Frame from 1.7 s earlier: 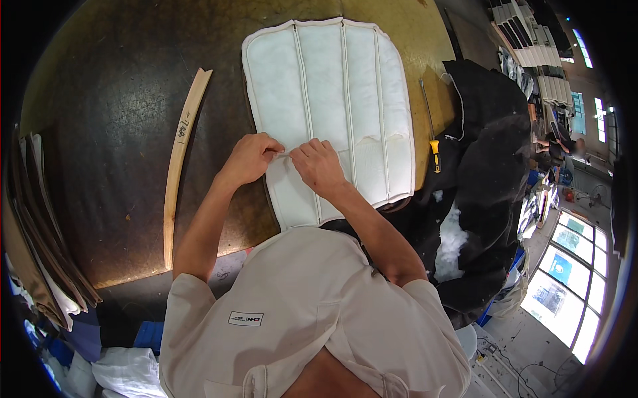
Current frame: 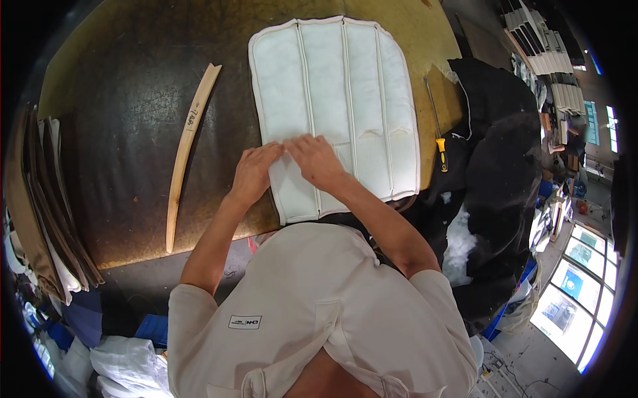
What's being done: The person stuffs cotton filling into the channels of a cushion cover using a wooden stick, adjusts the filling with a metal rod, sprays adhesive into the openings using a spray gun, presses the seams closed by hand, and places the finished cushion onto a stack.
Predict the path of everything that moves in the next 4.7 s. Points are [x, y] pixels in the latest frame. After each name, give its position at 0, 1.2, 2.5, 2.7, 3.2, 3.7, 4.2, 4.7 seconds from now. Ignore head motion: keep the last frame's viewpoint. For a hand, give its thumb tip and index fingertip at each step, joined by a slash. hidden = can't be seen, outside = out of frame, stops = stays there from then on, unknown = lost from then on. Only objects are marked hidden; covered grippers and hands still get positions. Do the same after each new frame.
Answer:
left hand: [267, 166]/[282, 152] [321, 146]/[325, 138] [307, 165]/[314, 160] [307, 166]/[314, 162] [354, 141]/[356, 135] [354, 140]/[357, 135] [352, 135]/[357, 125] [356, 138]/[361, 132]
right hand: [306, 158]/[294, 146] [338, 138]/[336, 139] [344, 160]/[331, 144] [348, 164]/[338, 153] [373, 137]/[373, 136] [375, 133]/[376, 132] stops

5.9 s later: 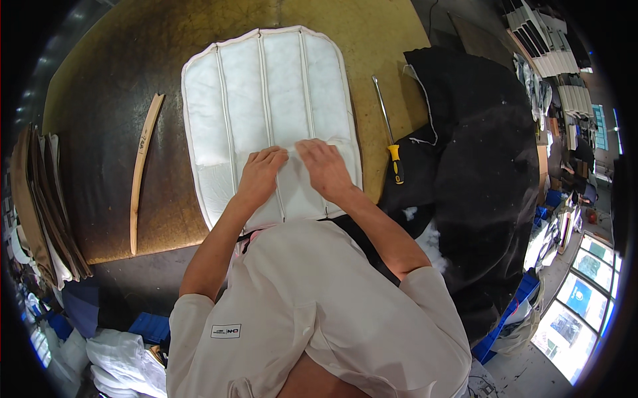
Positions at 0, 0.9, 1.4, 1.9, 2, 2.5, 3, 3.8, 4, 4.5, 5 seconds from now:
left hand: [273, 167]/[286, 156] [320, 148]/[322, 139] [315, 147]/[317, 139] [319, 148]/[321, 138] [323, 150]/[325, 139] [325, 145]/[331, 140] [319, 141]/[326, 139] [301, 163]/[320, 149] [299, 162]/[319, 149] [274, 188]/[290, 179] [213, 189]/[217, 177]
right hand: [312, 165]/[302, 148] [350, 143]/[349, 142] [343, 146]/[343, 144] [348, 142]/[348, 140] [347, 142]/[349, 139] [347, 144]/[347, 140] [345, 148]/[338, 142] [346, 149]/[345, 143] [335, 158]/[334, 151] [323, 198]/[331, 166] [338, 196]/[346, 165]

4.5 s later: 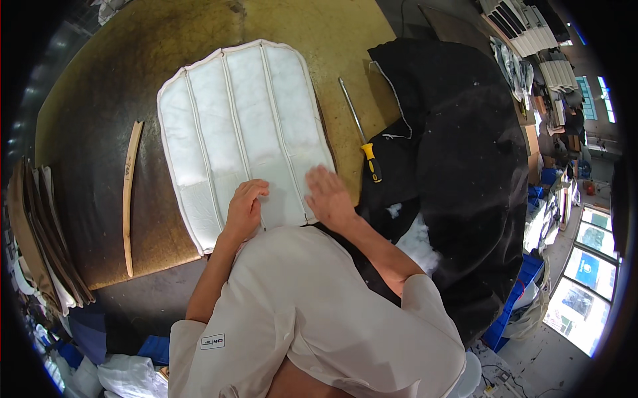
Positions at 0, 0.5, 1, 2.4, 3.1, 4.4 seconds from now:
white padded channel cushion: [244, 141] [245, 147] [247, 146] [246, 148] [244, 144] [137, 364]
left hand: [252, 200]/[265, 189] [195, 208]/[197, 196] [230, 163]/[212, 141] [208, 100]/[189, 86] [212, 131]/[202, 112] [176, 391]/[175, 385]
right hand: [302, 205]/[306, 173] [317, 201]/[320, 169] [244, 144]/[255, 112] [264, 84]/[276, 56] [274, 99]/[280, 71] [119, 361]/[116, 352]

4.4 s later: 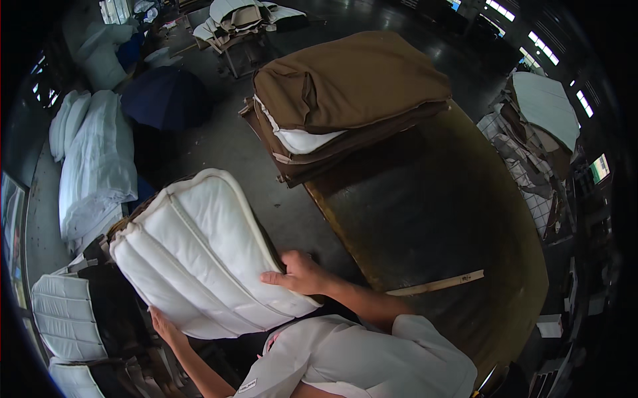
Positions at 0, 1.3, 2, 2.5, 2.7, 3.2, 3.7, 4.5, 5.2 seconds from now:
white padded channel cushion: [197, 259] [316, 24] [338, 49] [337, 39] [339, 37] [336, 38] [356, 37] [294, 153] [294, 153]
left hand: [152, 308]/[156, 301] [371, 4]/outside [291, 60]/[285, 60] [316, 49]/[316, 44] [320, 45]/[323, 39] [314, 48]/[315, 42] [310, 68]/[315, 54] [145, 263]/[141, 246] [65, 361]/[59, 355]
right hand: [262, 278]/[262, 261] [226, 122]/[229, 111] [395, 91]/[409, 99] [368, 108]/[375, 115] [366, 108]/[371, 115] [343, 113]/[349, 122] [338, 124]/[338, 128] [214, 250]/[210, 238] [145, 327]/[137, 328]

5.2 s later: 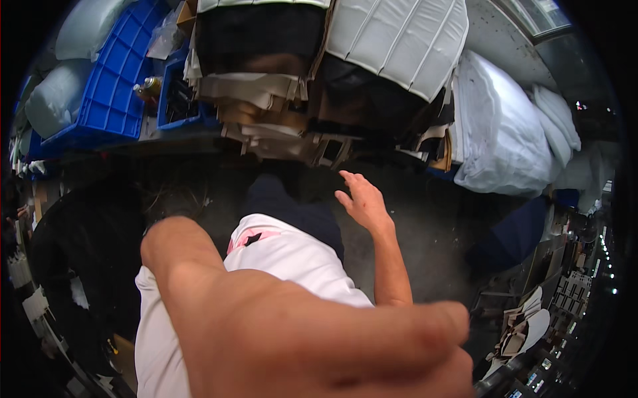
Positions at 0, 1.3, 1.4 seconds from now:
unstuffed white and black cushion cover: [389, 48] [261, 73] [252, 82]
left hand: [392, 383]/[425, 367] [240, 21]/[263, 14] [240, 34]/[267, 21]
right hand: [339, 193]/[345, 172] [226, 204]/[232, 210] [217, 225]/[222, 227]

